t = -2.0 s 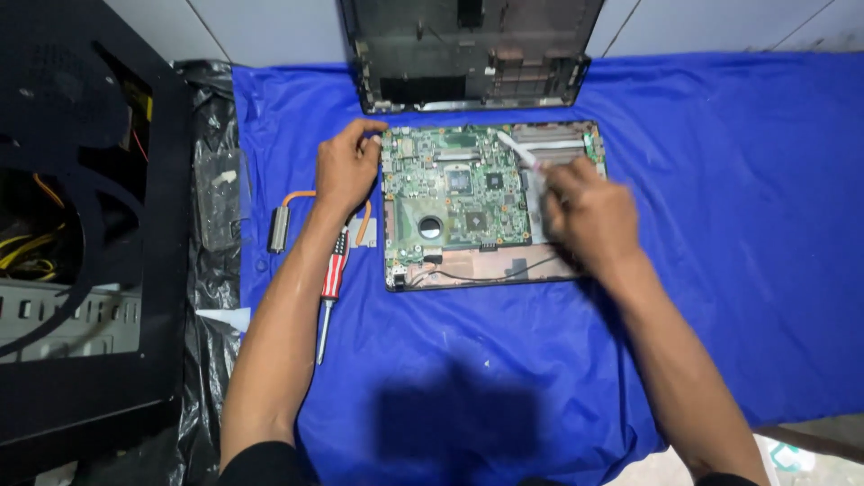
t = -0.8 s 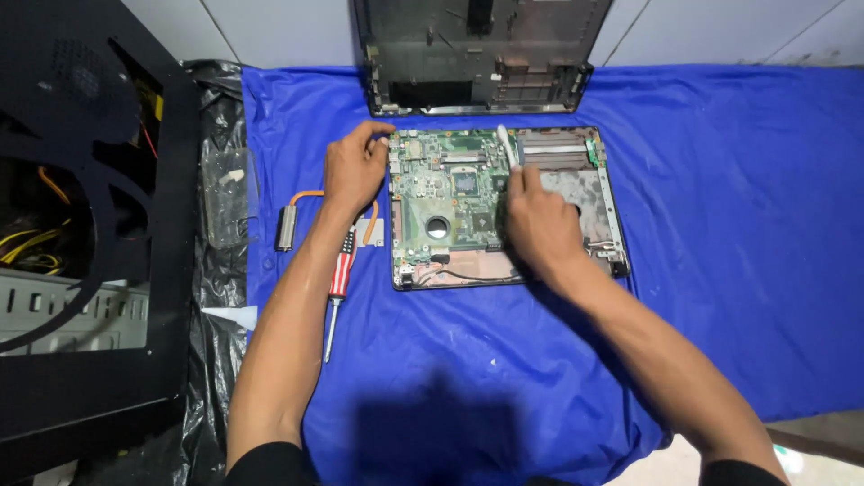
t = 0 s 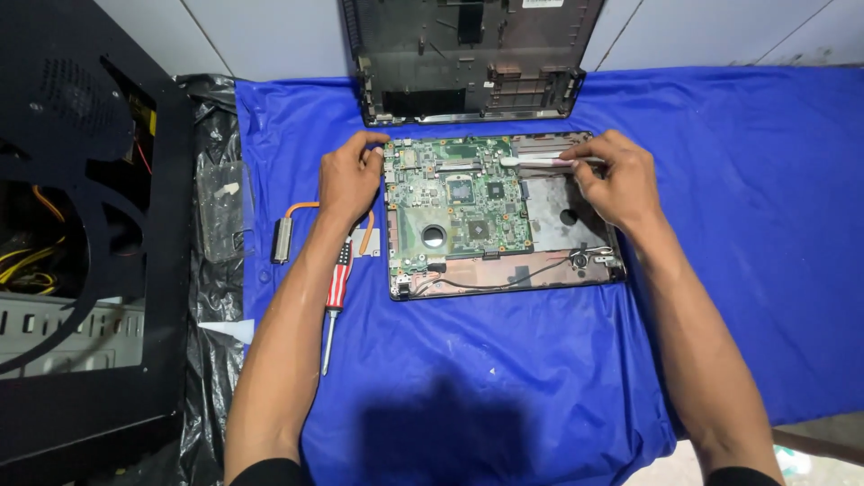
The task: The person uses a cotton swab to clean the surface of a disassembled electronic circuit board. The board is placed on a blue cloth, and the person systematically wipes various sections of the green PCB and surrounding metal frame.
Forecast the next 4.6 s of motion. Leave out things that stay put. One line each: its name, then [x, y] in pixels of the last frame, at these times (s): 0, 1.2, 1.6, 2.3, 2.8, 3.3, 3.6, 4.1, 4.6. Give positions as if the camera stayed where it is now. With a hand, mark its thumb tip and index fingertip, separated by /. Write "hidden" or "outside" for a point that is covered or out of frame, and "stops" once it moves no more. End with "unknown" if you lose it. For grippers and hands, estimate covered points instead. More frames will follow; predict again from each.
white and pink toothbrush: [556, 162] [548, 222] [557, 201] [533, 236] [528, 236] [528, 236] [544, 225] [550, 214] [555, 218]
right hand: [572, 171]/[562, 164] [570, 185]/[587, 203] [574, 176]/[590, 194] [549, 196]/[566, 209] [545, 195]/[568, 210] [541, 193]/[564, 208] [558, 185]/[578, 201] [562, 182]/[580, 197] [567, 181]/[586, 194]

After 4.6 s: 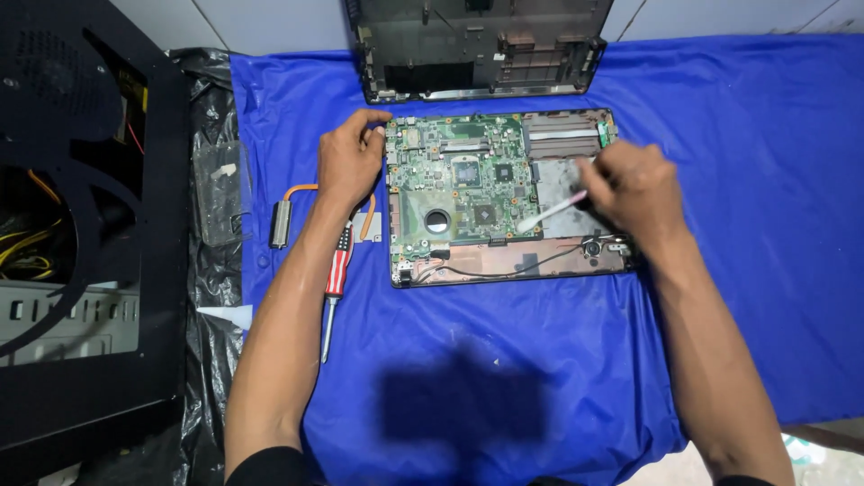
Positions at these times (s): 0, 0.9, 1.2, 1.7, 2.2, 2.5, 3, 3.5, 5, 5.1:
white and pink toothbrush: [567, 203] [576, 157] [571, 151] [568, 145] [523, 164] [521, 165] [508, 151] [413, 179] [561, 185] [565, 189]
right hand: [581, 163]/[602, 177] [583, 156]/[601, 158] [584, 151]/[597, 151] [589, 160]/[591, 156] [537, 204]/[537, 189] [529, 208]/[529, 193] [521, 194]/[516, 179] [430, 205]/[424, 194] [589, 163]/[597, 171] [585, 162]/[600, 177]

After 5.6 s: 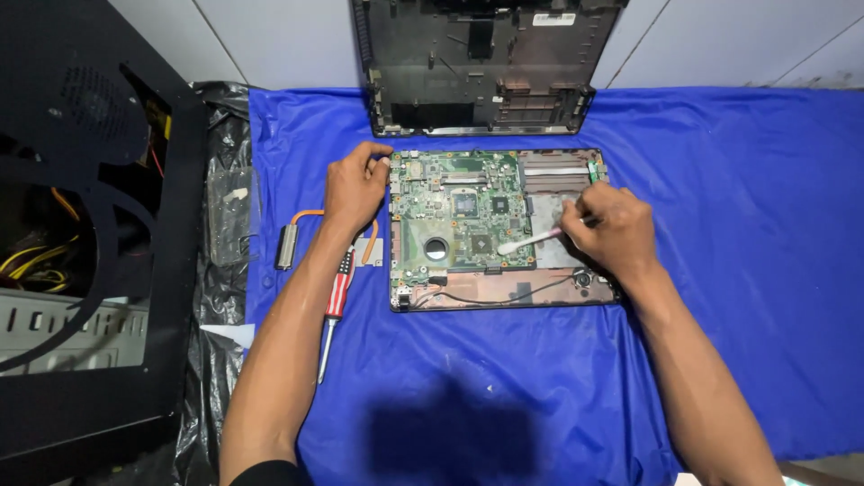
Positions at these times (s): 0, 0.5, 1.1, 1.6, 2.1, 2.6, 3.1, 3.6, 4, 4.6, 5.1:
white and pink toothbrush: [548, 235] [552, 237] [534, 255] [531, 256] [537, 244] [517, 256] [507, 230] [500, 203] [482, 203] [470, 213] [543, 208]
right hand: [575, 203]/[590, 218] [575, 206]/[590, 224] [558, 215]/[575, 234] [552, 215]/[572, 234] [559, 210]/[579, 229] [530, 225]/[550, 234] [523, 224]/[534, 221] [528, 219]/[514, 210] [507, 223]/[485, 212] [505, 231]/[485, 214] [577, 209]/[564, 204]

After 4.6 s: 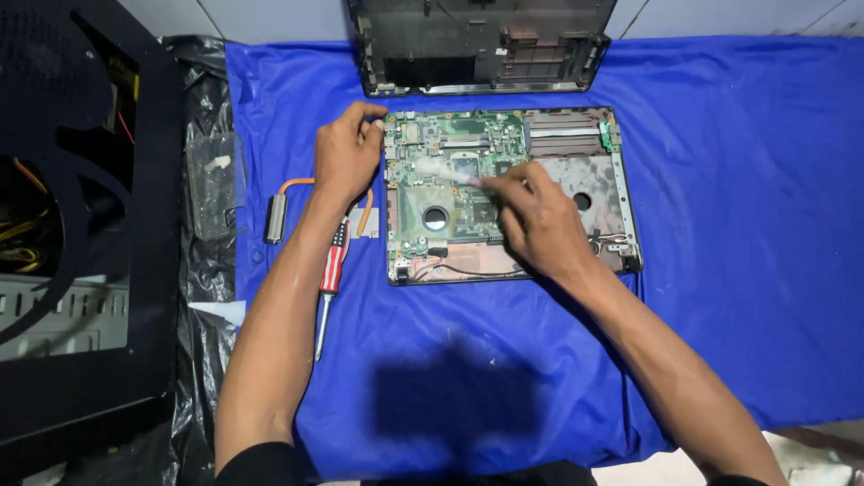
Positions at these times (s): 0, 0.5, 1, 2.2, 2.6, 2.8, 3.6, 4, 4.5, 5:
white and pink toothbrush: [470, 180] [549, 173] [542, 183] [566, 151] [570, 169] [576, 172] [578, 163] [580, 159] [568, 147] [544, 141]
right hand: [508, 198]/[486, 180] [585, 173]/[571, 167] [575, 180]/[565, 175] [607, 162]/[596, 156] [606, 167]/[604, 169] [611, 164]/[614, 168] [608, 156]/[615, 158] [614, 146]/[619, 160] [594, 149]/[594, 142] [565, 176]/[552, 154]

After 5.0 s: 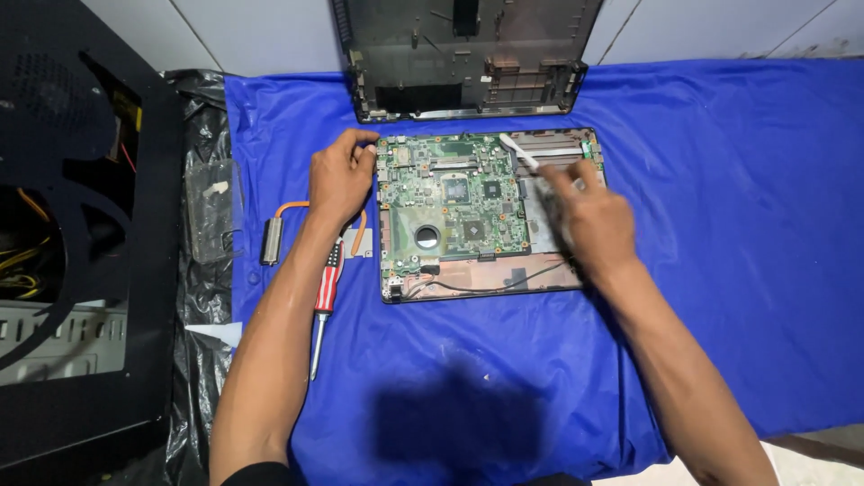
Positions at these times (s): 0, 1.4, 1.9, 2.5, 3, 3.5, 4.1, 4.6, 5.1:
white and pink toothbrush: [532, 163] [519, 170] [596, 153] [627, 151] [641, 147] [642, 167] [578, 175] [583, 174] [569, 163]
right hand: [554, 196]/[541, 176] [548, 193]/[529, 171] [625, 176]/[603, 157] [659, 170]/[640, 155] [679, 164]/[661, 151] [677, 169]/[673, 164] [604, 179]/[599, 174] [607, 177]/[604, 171] [600, 176]/[593, 167]

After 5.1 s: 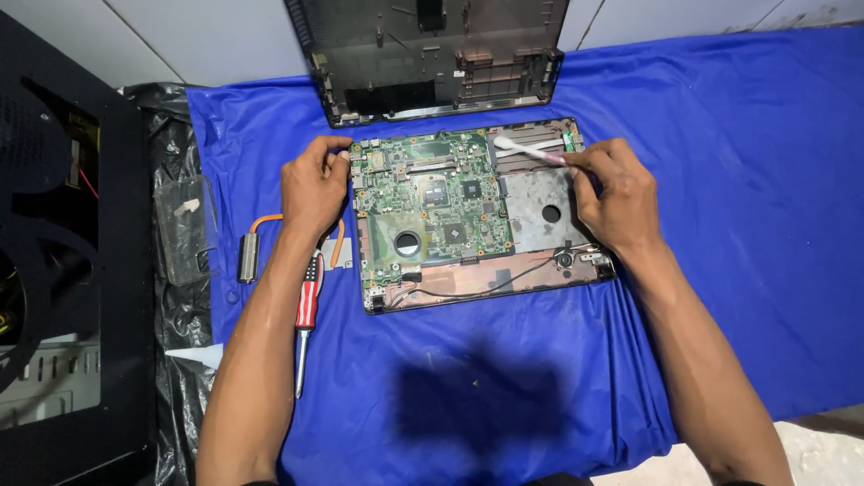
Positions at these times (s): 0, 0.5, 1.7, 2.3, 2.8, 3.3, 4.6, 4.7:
white and pink toothbrush: [548, 157] [603, 145] [565, 209] [537, 228] [511, 242] [516, 234] [517, 206] [520, 208]
right hand: [581, 168]/[572, 159] [639, 155]/[629, 145] [586, 159]/[608, 188] [551, 177]/[580, 204] [523, 203]/[554, 219] [529, 194]/[560, 213] [526, 203]/[550, 204] [532, 200]/[556, 202]

